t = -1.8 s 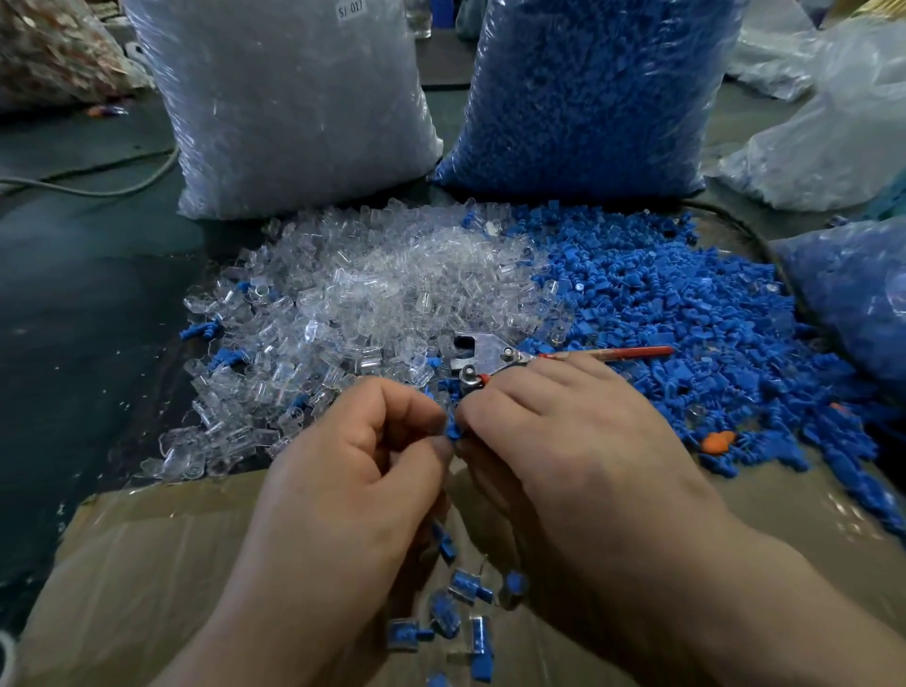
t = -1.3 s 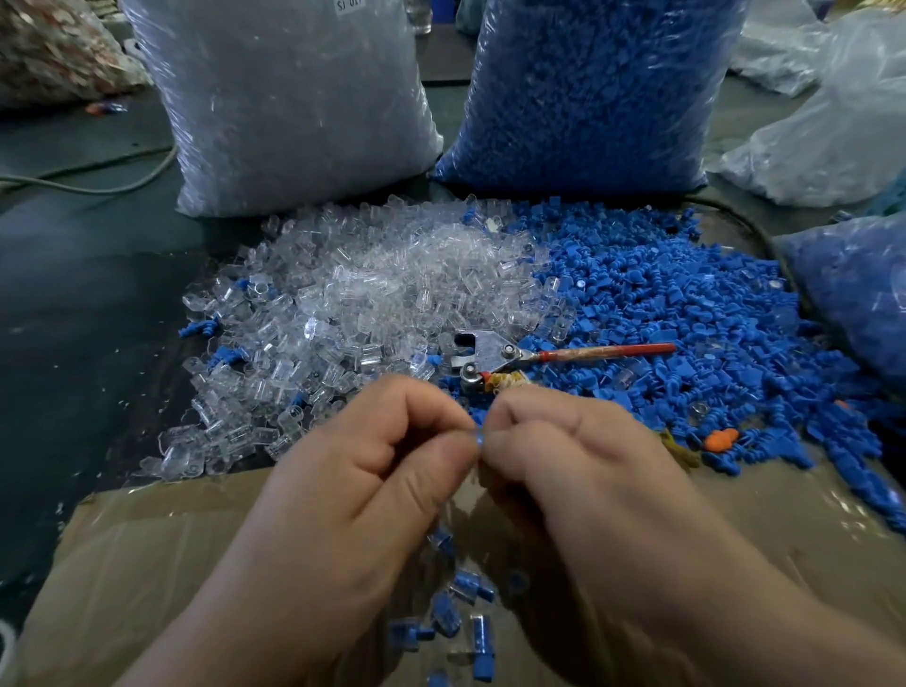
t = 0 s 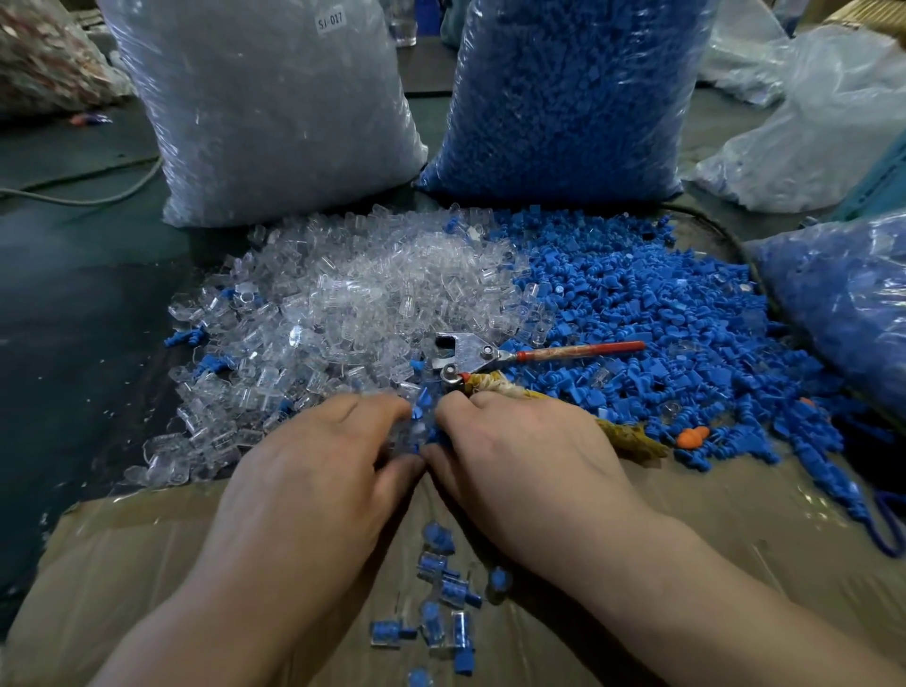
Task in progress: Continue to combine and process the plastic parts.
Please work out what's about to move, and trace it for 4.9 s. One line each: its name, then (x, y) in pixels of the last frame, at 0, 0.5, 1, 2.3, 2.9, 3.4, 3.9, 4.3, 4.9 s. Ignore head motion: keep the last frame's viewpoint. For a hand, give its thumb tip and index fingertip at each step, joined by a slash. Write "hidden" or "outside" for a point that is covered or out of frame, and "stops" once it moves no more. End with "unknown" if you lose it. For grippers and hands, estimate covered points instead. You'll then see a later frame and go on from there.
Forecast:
metal pliers with red and taped handles: (505, 360) (505, 360) (505, 360) (505, 360) (505, 360) (503, 359) (529, 312) (488, 392) (490, 408)
small blue plastic insert: hidden hidden hidden (429, 425) (425, 434) (404, 413) (398, 406) (381, 395) (390, 400)
small clear plastic cap: hidden hidden (408, 441) (420, 428) (421, 438) (401, 420) (394, 415) (380, 403) (388, 409)
left hand: (424, 460)/(411, 401) (403, 428)/(393, 382) (421, 460)/(418, 417) (424, 438)/(426, 422) (456, 470)/(436, 427) (402, 427)/(398, 407) (397, 422)/(392, 399) (380, 416)/(387, 392) (386, 430)/(398, 400)
right hand: (426, 438)/(452, 432) (431, 427)/(446, 425) (451, 406)/(480, 411) (437, 425)/(432, 423) (443, 443)/(429, 426) (505, 418)/(520, 324) (538, 365)/(541, 309) (506, 451)/(494, 369) (494, 463)/(479, 405)

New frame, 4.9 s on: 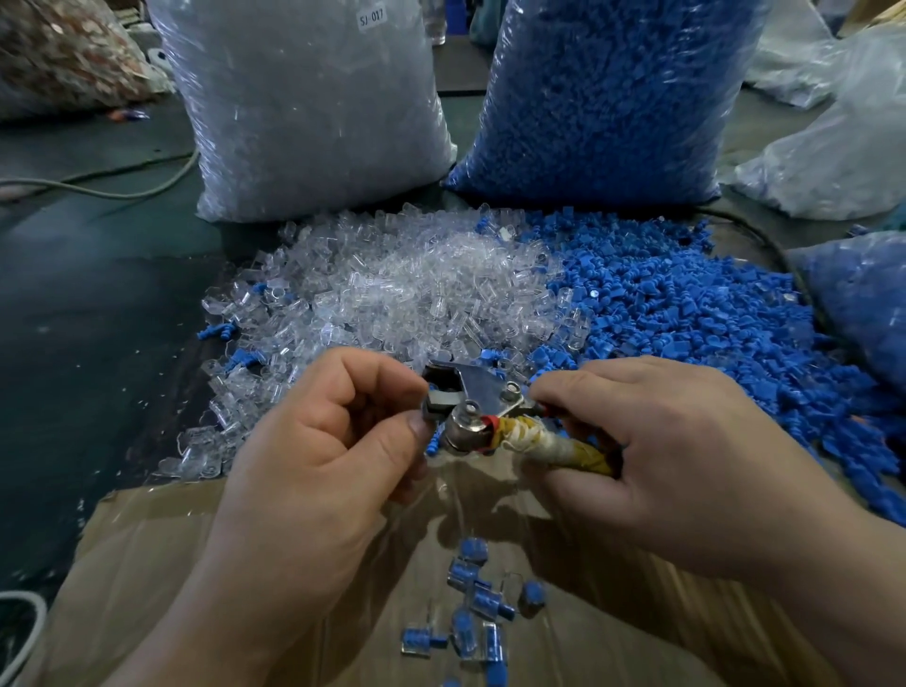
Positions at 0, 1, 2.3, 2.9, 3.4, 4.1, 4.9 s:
metal pliers with red and taped handles: (529, 414) (555, 352) stops
small blue plastic insert: (429, 402) (472, 423) (468, 525) stops
small clear plastic cap: (426, 411) (468, 424) (466, 536) stops
small blue plastic insert: hidden hidden hidden (474, 416) (494, 387) (490, 385) (478, 417)
left hand: (425, 433)/(439, 402) (455, 416)/(469, 409) (449, 456)/(436, 422) (452, 444)/(452, 416) (443, 422)/(392, 339) (440, 435)/(429, 418) (448, 444)/(451, 415)
right hand: (535, 472)/(515, 410) (487, 427)/(495, 436) (478, 428)/(510, 431) (463, 418)/(471, 411) (474, 394)/(476, 402) (464, 401)/(457, 384) (455, 425)/(450, 426)

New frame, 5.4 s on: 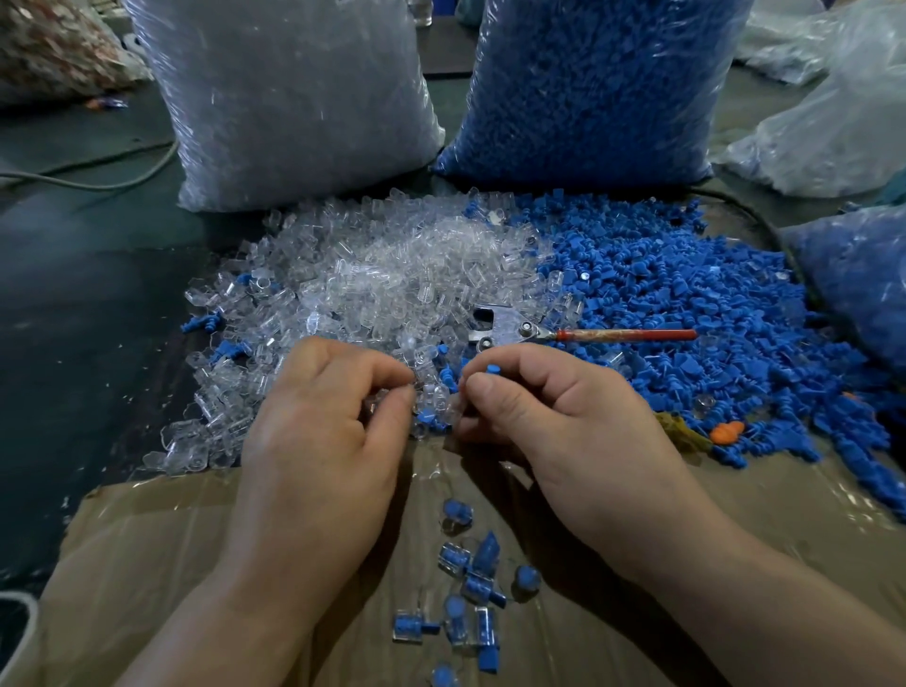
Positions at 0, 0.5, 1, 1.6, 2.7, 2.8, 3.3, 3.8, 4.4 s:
metal pliers with red and taped handles: (542, 336) (542, 336) (542, 336) (542, 336) (546, 342) (545, 339) (513, 381) (510, 389) (551, 342)
small blue plastic insert: (493, 370) (497, 367) (457, 400) (445, 418) (431, 395) (427, 394) (401, 373) (409, 369) (419, 404)
small clear plastic cap: (413, 388) (429, 391) (444, 403) (440, 421) (430, 401) (426, 400) (401, 383) (405, 383) (414, 410)
left hand: (409, 393)/(416, 389) (425, 404)/(424, 376) (457, 409)/(447, 388) (466, 423)/(467, 407) (435, 414)/(430, 384) (425, 413)/(427, 381) (399, 394)/(401, 371) (409, 402)/(405, 374) (411, 408)/(415, 386)
right hand: (471, 382)/(453, 385) (475, 388)/(479, 346) (462, 410)/(450, 391) (469, 434)/(426, 394) (544, 393)/(566, 313) (558, 382)/(568, 320) (543, 435)/(516, 360) (526, 446)/(502, 370) (548, 386)/(563, 321)

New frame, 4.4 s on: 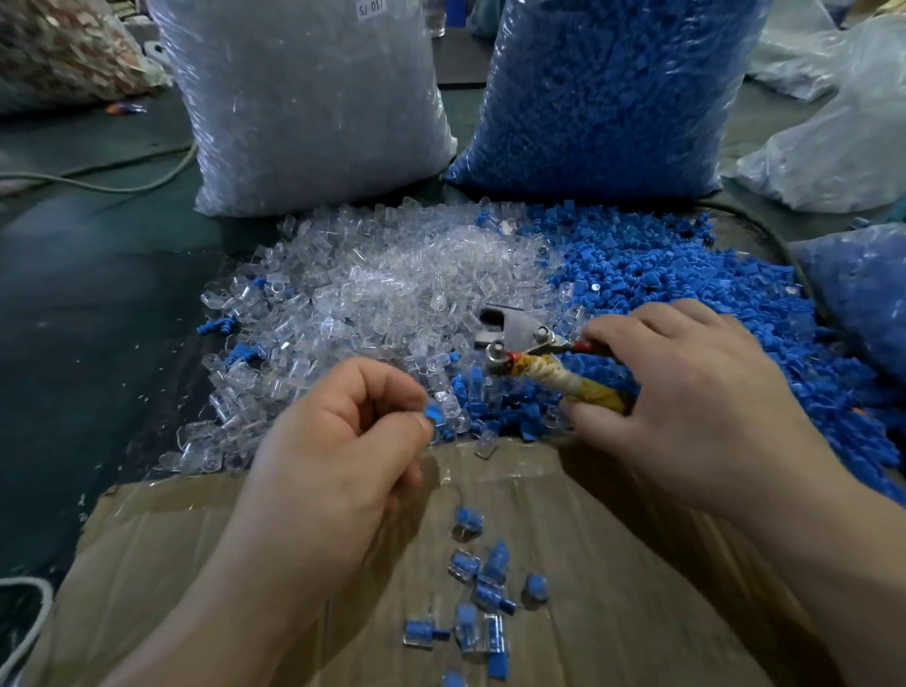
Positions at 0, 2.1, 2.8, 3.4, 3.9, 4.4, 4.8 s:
small blue plastic insert: (433, 414) (497, 433) (466, 471) (534, 560) stops
small clear plastic cap: (429, 419) (490, 433) (455, 469) (529, 541) stops
small clear plastic cap: hidden hidden hidden hidden (480, 456) (451, 450) (447, 451)
left hand: (425, 417)/(429, 396) (504, 442)/(491, 460) (479, 477)/(476, 468) (491, 477)/(478, 466) (488, 478)/(512, 398) (474, 466)/(454, 421) (451, 451)/(450, 415)
right hand: (560, 398)/(574, 333) (512, 440)/(532, 484) (489, 454)/(479, 433) (472, 430)/(496, 432) (482, 449)/(506, 430) (477, 436)/(478, 403) (473, 413)/(478, 416)

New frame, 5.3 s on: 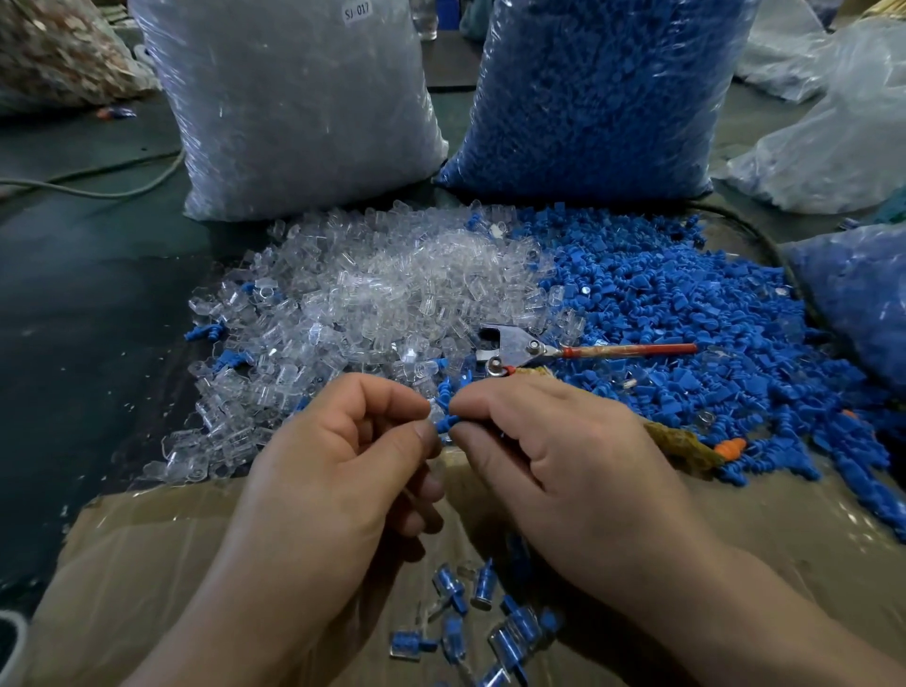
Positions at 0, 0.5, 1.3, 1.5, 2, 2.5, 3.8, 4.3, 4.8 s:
metal pliers with red and taped handles: (551, 353) (551, 353) (556, 352) (556, 320) (511, 409) (519, 402) (542, 352) stops
small blue plastic insert: (444, 422) (440, 430) (436, 424) (413, 404) (415, 385) (410, 386) (463, 443) (451, 508) (473, 547)
small clear plastic cap: (433, 419) (443, 437) (436, 414) (412, 411) (412, 405) (408, 398) (458, 446) (443, 505) (469, 556)
left hand: (429, 426)/(432, 417) (450, 447)/(445, 424) (432, 437)/(438, 415) (418, 422)/(415, 401) (404, 426)/(404, 393) (407, 417)/(403, 389) (446, 409)/(452, 458) (465, 515)/(463, 495) (465, 456)/(440, 371)
right hand: (459, 420)/(448, 423) (461, 448)/(451, 427) (563, 392)/(561, 322) (555, 382)/(550, 317) (516, 468)/(495, 385) (509, 465)/(503, 402) (474, 465)/(488, 477) (491, 448)/(548, 449) (434, 438)/(468, 409)

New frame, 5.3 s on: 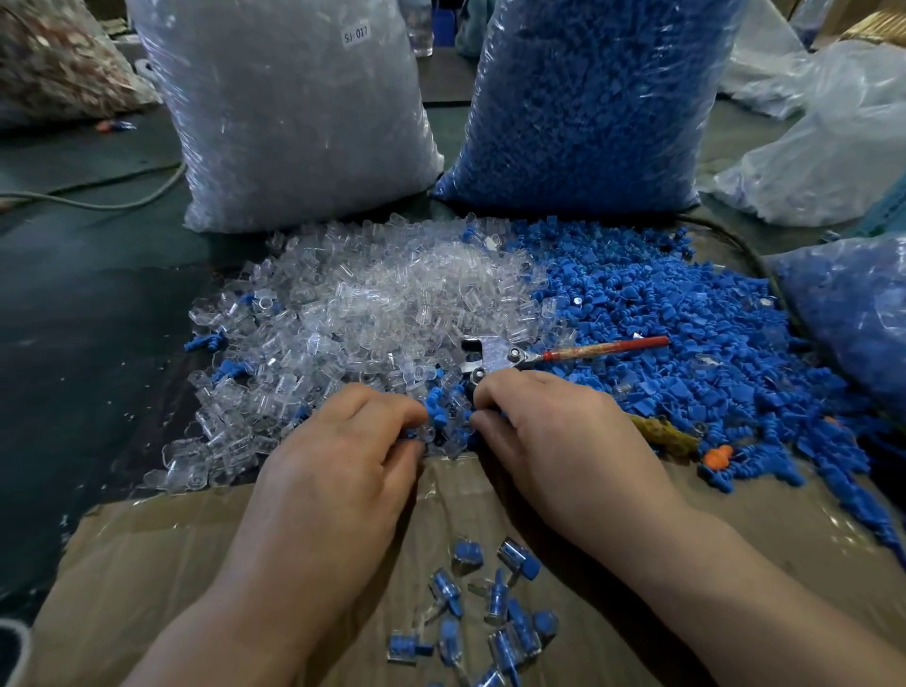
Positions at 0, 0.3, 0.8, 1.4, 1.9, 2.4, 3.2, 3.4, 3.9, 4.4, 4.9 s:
metal pliers with red and taped handles: (532, 358) (532, 358) (532, 358) (532, 358) (532, 358) (535, 364) (514, 397) (508, 408) (512, 423) (539, 386) (534, 372)
small blue plastic insert: hidden (490, 390) (502, 385) (446, 422) (450, 435) (433, 429) (403, 399) (401, 399) (418, 402) (421, 431) (451, 445)
small clear plastic cap: hidden (416, 424) (425, 415) (439, 424) (446, 436) (429, 435) (400, 408) (398, 407) (414, 417) (415, 436) (447, 449)
left hand: (419, 445)/(430, 419) (412, 431)/(423, 418) (416, 424)/(420, 400) (448, 440)/(442, 410) (490, 486)/(456, 437) (429, 447)/(430, 436) (396, 413)/(396, 396) (393, 414)/(396, 399) (411, 445)/(419, 410) (414, 443)/(422, 427) (441, 444)/(448, 435)
right hand: (466, 405)/(479, 416) (488, 390)/(476, 396) (510, 378)/(478, 385) (459, 434)/(451, 428) (464, 432)/(446, 414) (526, 420)/(536, 322) (514, 447)/(503, 391) (509, 463)/(492, 386) (497, 478)/(494, 436) (513, 433)/(531, 367) (450, 455)/(472, 461)

